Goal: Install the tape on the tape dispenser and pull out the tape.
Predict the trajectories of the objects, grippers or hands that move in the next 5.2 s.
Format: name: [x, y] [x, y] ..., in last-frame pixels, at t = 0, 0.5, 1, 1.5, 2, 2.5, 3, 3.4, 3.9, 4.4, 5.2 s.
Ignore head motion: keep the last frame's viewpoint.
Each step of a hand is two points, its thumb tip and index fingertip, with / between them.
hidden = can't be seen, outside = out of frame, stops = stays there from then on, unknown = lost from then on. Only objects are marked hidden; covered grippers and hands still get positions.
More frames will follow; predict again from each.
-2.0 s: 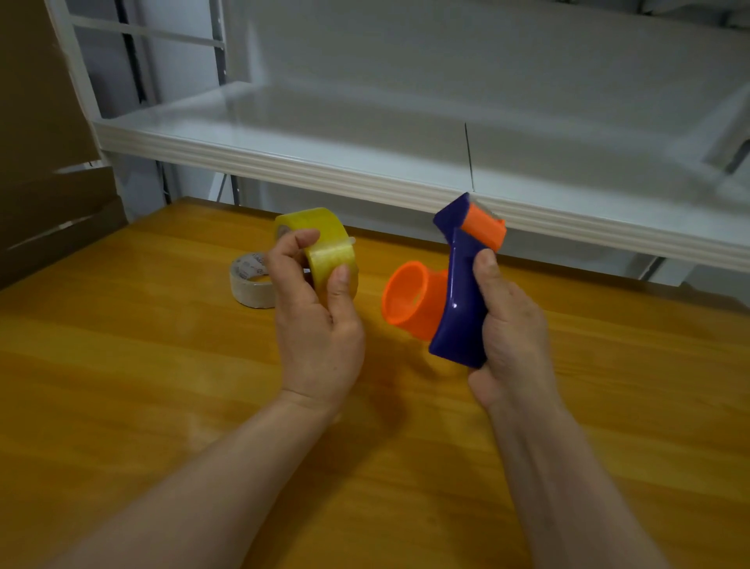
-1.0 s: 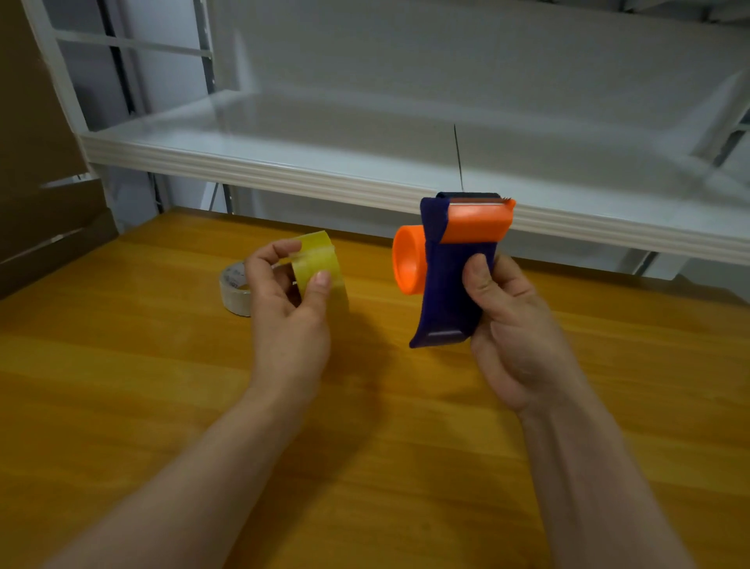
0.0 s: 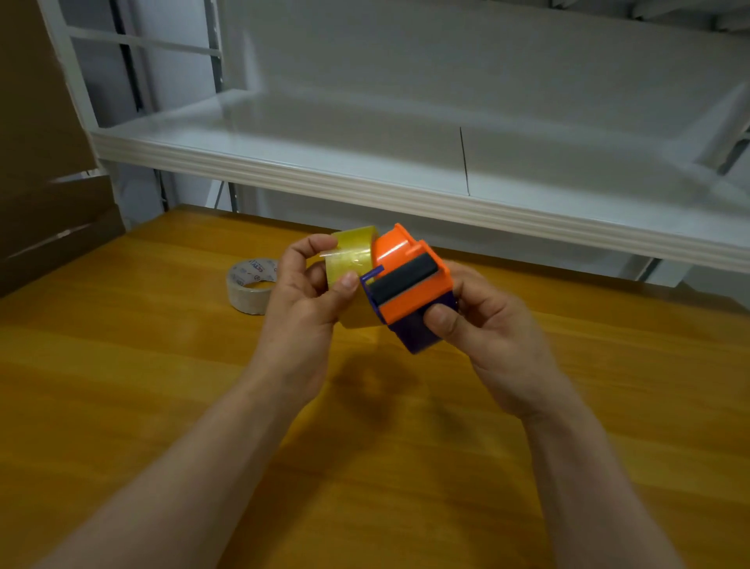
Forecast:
yellowish clear tape roll: [352, 264] [353, 268] [363, 267] [366, 267] [360, 267] [396, 295] [404, 309] [408, 315] [411, 315] [423, 309] [424, 325]
blue and orange tape dispenser: [410, 289] [398, 296] [391, 312] [390, 317] [378, 318] [399, 347] [415, 358] [421, 363] [418, 363] [422, 365] [427, 375]
left hand: [354, 274]/[339, 240] [364, 282]/[344, 247] [372, 299]/[356, 251] [363, 294]/[359, 256] [354, 297]/[352, 254] [381, 325]/[392, 279] [397, 334]/[405, 293] [394, 348]/[410, 304] [400, 337]/[410, 300] [420, 319]/[417, 303] [411, 349]/[415, 296]
right hand: [428, 299]/[418, 297] [422, 310]/[411, 313] [420, 319]/[403, 323] [416, 321]/[397, 322] [387, 333]/[391, 327] [424, 298]/[428, 278] [420, 299]/[423, 302] [423, 304]/[425, 306] [424, 301]/[431, 307] [437, 284]/[438, 289] [444, 279]/[444, 283]

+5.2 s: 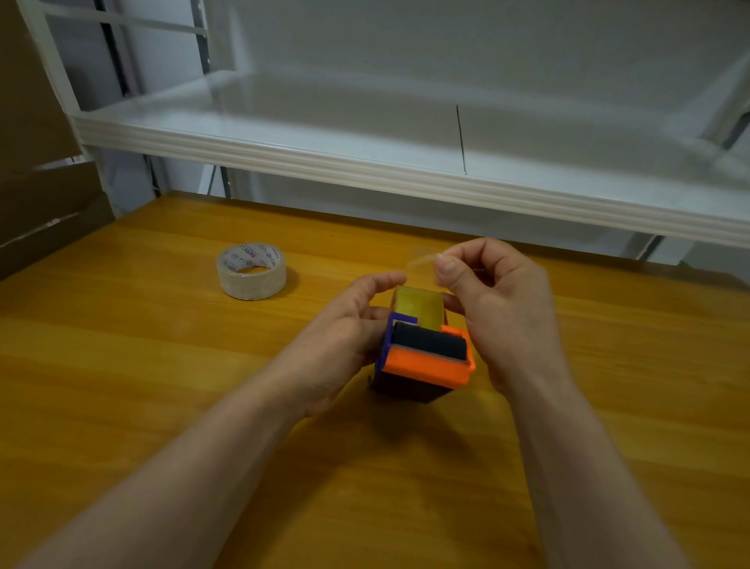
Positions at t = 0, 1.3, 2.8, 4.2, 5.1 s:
yellowish clear tape roll: [418, 305] [409, 303] [379, 258] [382, 252] [369, 245]
blue and orange tape dispenser: [422, 355] [408, 352] [391, 314] [390, 311] [378, 302]
left hand: [406, 330]/[409, 276] [394, 288]/[410, 273] [412, 342]/[369, 221] [413, 342]/[376, 217] [399, 328]/[367, 213]
right hand: [438, 257]/[438, 261] [423, 261]/[426, 262] [395, 226]/[403, 219] [401, 216]/[411, 213] [395, 228]/[403, 224]

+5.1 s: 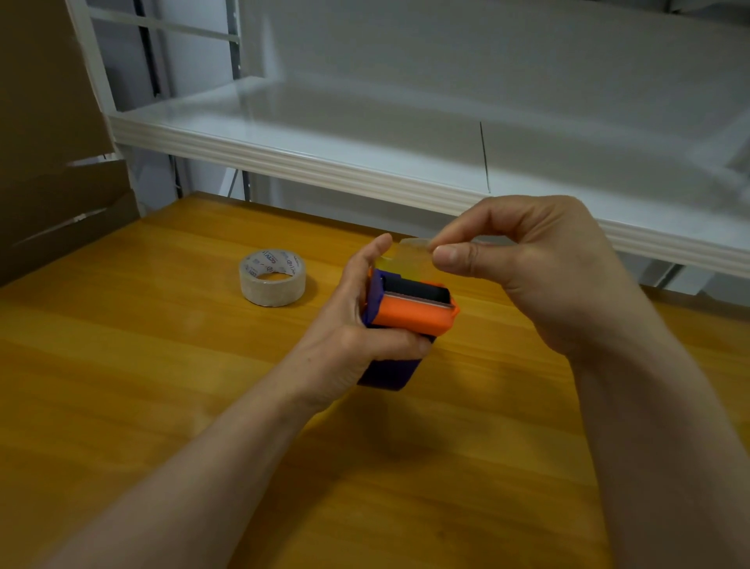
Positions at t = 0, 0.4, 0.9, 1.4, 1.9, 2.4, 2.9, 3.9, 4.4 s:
yellowish clear tape roll: [401, 265] [410, 265] [413, 261] [413, 260] [415, 264] [406, 255] [405, 257] [421, 265] [412, 265]
blue and orange tape dispenser: [405, 323] [408, 325] [413, 314] [412, 311] [417, 306] [406, 295] [413, 299] [414, 304] [417, 308]
left hand: [427, 352]/[398, 232] [438, 356]/[423, 256] [442, 345]/[418, 246] [439, 348]/[416, 246] [445, 351]/[419, 251] [437, 334]/[403, 237] [441, 345]/[413, 243] [445, 347]/[418, 255] [448, 352]/[421, 253]
right hand: [430, 251]/[438, 248] [441, 236]/[446, 233] [423, 237]/[440, 237] [434, 233]/[452, 231] [435, 236]/[451, 235] [423, 247]/[434, 247] [438, 227]/[453, 227] [435, 245]/[424, 240] [434, 232]/[434, 236]

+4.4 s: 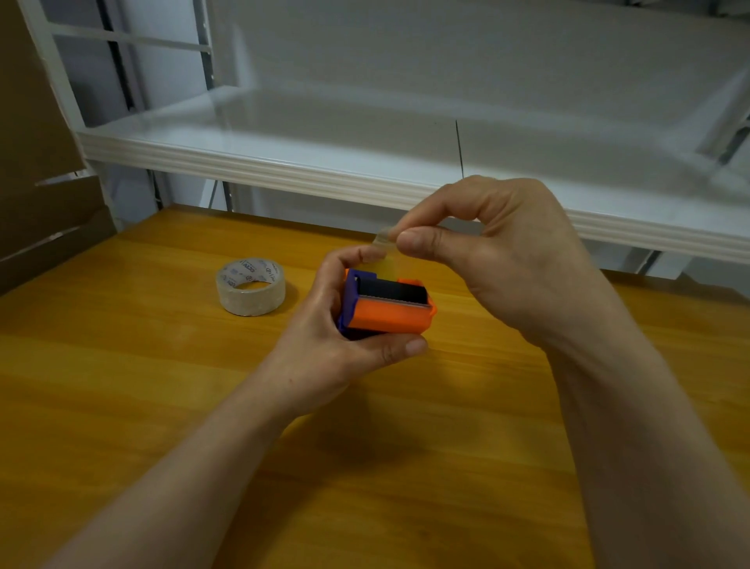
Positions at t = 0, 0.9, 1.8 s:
yellowish clear tape roll: [377, 265] [349, 262] [362, 262]
right hand: [395, 232]/[395, 235] [407, 236]/[399, 232] [396, 280]/[379, 281]

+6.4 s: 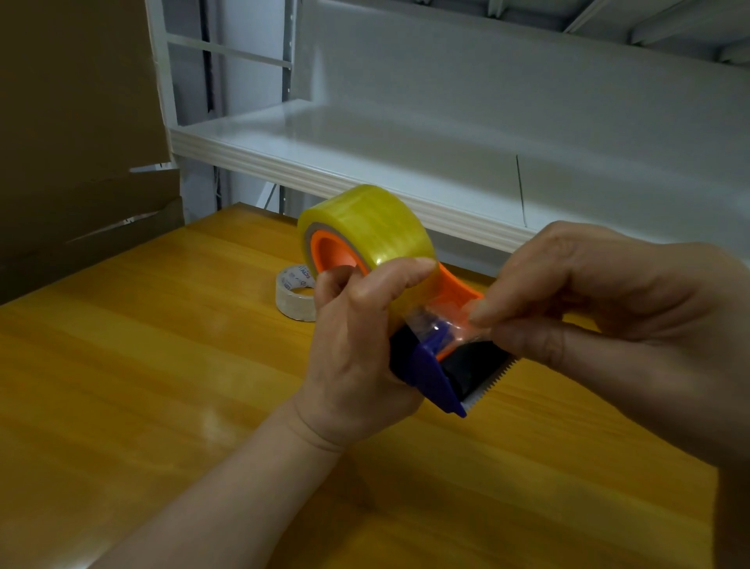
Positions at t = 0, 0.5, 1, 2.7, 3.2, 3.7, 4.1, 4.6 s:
yellowish clear tape roll: [364, 241] hidden hidden hidden hidden hidden [379, 271] [372, 292]
blue and orange tape dispenser: [439, 340] hidden hidden hidden hidden hidden [431, 314] [424, 304]

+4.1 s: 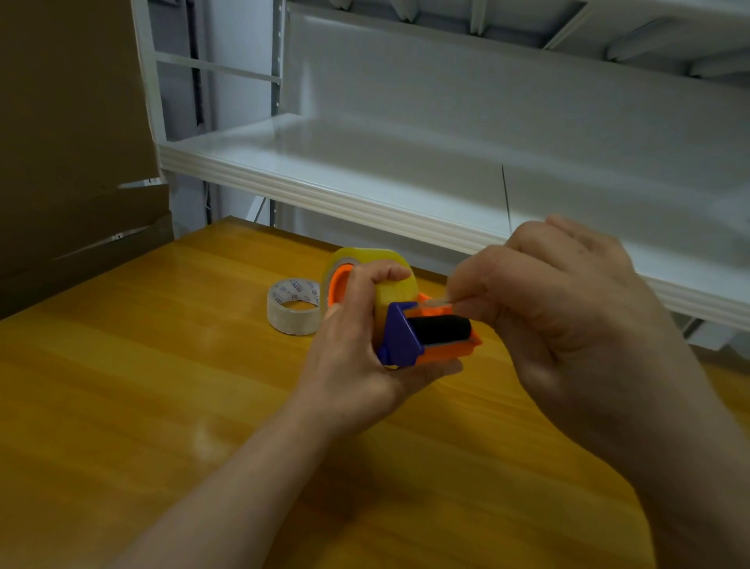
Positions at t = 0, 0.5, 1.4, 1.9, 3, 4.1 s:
yellowish clear tape roll: [368, 289] [362, 308] hidden hidden [517, 461] [474, 425]
blue and orange tape dispenser: [420, 328] [413, 319] [384, 316] [376, 318] [504, 409] [445, 399]
left hand: [459, 364]/[406, 271] [463, 354]/[401, 280] [430, 320]/[390, 284] [406, 300]/[386, 289] [360, 347]/[368, 321] [351, 351]/[362, 328]
right hand: [485, 303]/[458, 295] [478, 301]/[445, 280] [418, 322]/[404, 270] [355, 381]/[358, 248] [458, 402]/[426, 348] [416, 385]/[399, 364]

